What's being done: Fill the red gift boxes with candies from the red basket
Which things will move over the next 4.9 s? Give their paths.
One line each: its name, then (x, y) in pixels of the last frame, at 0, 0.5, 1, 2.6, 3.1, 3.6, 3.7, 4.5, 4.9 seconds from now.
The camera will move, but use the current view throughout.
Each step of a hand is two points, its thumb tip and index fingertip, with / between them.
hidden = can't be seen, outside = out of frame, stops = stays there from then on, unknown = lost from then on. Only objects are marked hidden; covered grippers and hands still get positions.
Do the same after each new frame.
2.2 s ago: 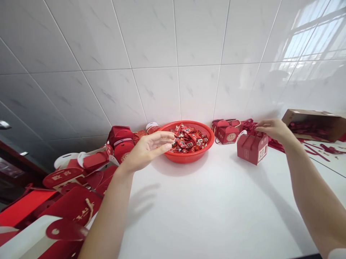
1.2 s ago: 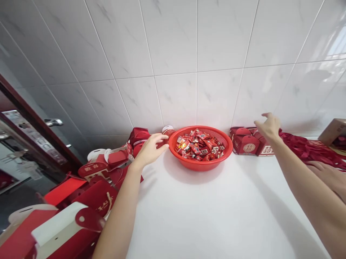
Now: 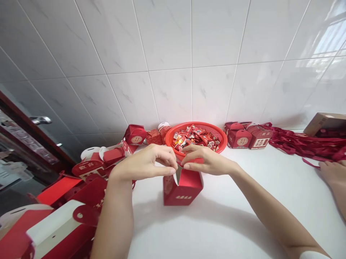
red gift box with round gold emblem: (182, 186) (198, 187) (200, 190) (201, 190) (195, 186) stops
left hand: (178, 172)/(176, 175) (180, 178)/(185, 176) (181, 192)/(193, 174) (198, 196)/(200, 204) (188, 152)/(192, 155) (192, 160)/(198, 148) (192, 160)/(197, 147) (200, 158)/(202, 162) (198, 135)/(200, 138)
right hand: (185, 167)/(182, 169) (203, 184)/(197, 195) (211, 198)/(198, 178) (213, 199)/(192, 170) (206, 154)/(202, 151) (205, 152)/(200, 145) (205, 147)/(202, 142) (204, 133)/(202, 130) (201, 129)/(200, 133)

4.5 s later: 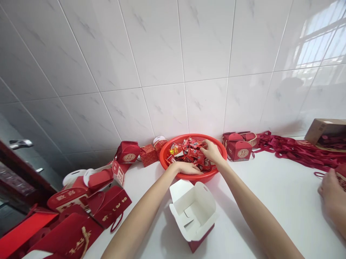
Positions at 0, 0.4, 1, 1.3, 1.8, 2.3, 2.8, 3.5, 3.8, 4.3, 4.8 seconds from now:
handful of red wrapped candies: hidden (198, 147) (197, 147) (198, 147) (201, 148) (203, 148) (201, 148) (196, 148) (202, 147) (206, 143) (207, 140)
left hand: (199, 177)/(201, 181) (195, 150)/(197, 153) (190, 146)/(195, 145) (194, 148)/(195, 147) (197, 164)/(199, 152) (190, 177)/(197, 175) (188, 158)/(195, 147) (189, 150)/(192, 142) (187, 162)/(192, 159) (192, 169)/(192, 171) (204, 173)/(214, 174)
right hand: (202, 147)/(200, 144) (198, 144)/(198, 148) (196, 150)/(200, 148) (196, 149)/(201, 149) (198, 147)/(204, 146) (200, 144)/(205, 145) (200, 145)/(204, 144) (196, 154)/(197, 149) (199, 147)/(205, 146) (205, 141)/(210, 142) (208, 139)/(211, 140)

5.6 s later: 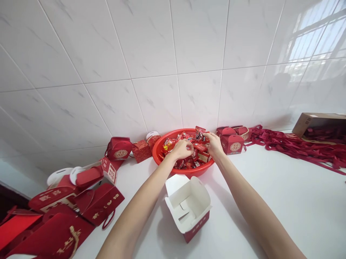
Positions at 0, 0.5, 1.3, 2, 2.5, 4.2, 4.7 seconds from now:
red gift box with round gold emblem: (188, 206) (188, 206) (188, 206) (188, 206) (188, 206) (193, 219) (191, 221)
handful of red wrapped candies: (201, 134) (201, 134) (200, 135) (196, 134) (188, 160) (189, 218) hidden
left hand: (189, 151)/(191, 152) (194, 171)/(203, 173) (189, 140)/(191, 138) (189, 137)/(186, 137) (182, 175)/(184, 167) unknown
right hand: (202, 134)/(205, 134) (202, 134)/(205, 135) (202, 134)/(204, 134) (198, 134)/(200, 133) (191, 158)/(188, 151) (209, 200)/(203, 184) (206, 213)/(199, 203)

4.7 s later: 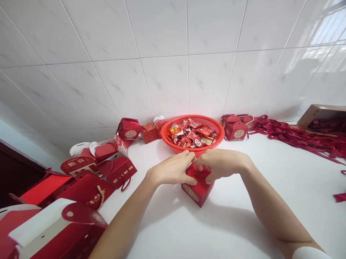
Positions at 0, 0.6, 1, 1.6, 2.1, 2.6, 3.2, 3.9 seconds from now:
red gift box with round gold emblem: (198, 184) (201, 178) (224, 170) (263, 131) (257, 128) stops
red gift box with dark red cord handles: (120, 172) (120, 172) (120, 172) (120, 172) (120, 172) (123, 169) (186, 174) (189, 178)
left hand: (197, 183)/(193, 171) (201, 176)/(196, 171) (202, 167)/(197, 164) (195, 160)/(192, 157) (174, 149)/(174, 143) (149, 145)/(136, 156) (181, 160)/(183, 160) (175, 160)/(181, 165)
right hand: (209, 181)/(203, 175) (193, 187)/(198, 172) (223, 170)/(223, 161) (247, 134)/(256, 125) (242, 117)/(248, 112) (193, 131)/(191, 126) (184, 153)/(182, 154) (205, 161)/(203, 165)

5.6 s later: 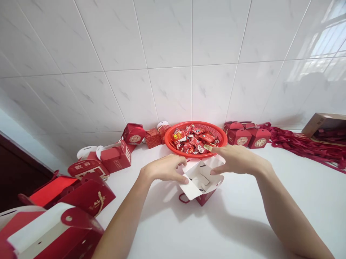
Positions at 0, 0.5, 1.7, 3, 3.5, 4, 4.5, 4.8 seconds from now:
right hand: (213, 171)/(214, 159) (203, 139)/(205, 142) (198, 139)/(201, 139) (204, 138)/(205, 136) (204, 136)/(206, 135) (203, 135)/(206, 134) (201, 133)/(206, 136) (202, 130)/(207, 133)

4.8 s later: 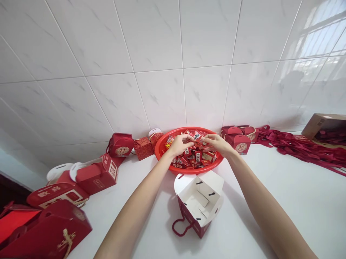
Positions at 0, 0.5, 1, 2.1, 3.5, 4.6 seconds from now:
handful of red wrapped candies: (198, 140) (205, 140) (208, 139) (207, 140) (207, 138) (205, 140)
left hand: (194, 144)/(194, 142) (185, 151)/(189, 148) (187, 158)/(191, 153) (182, 155)/(185, 156) (189, 153)/(193, 154) (192, 141)/(194, 145)
right hand: (198, 138)/(204, 142) (202, 133)/(204, 134) (203, 131)/(202, 133) (200, 134)/(203, 137) (202, 131)/(203, 134) (201, 133)/(203, 137)

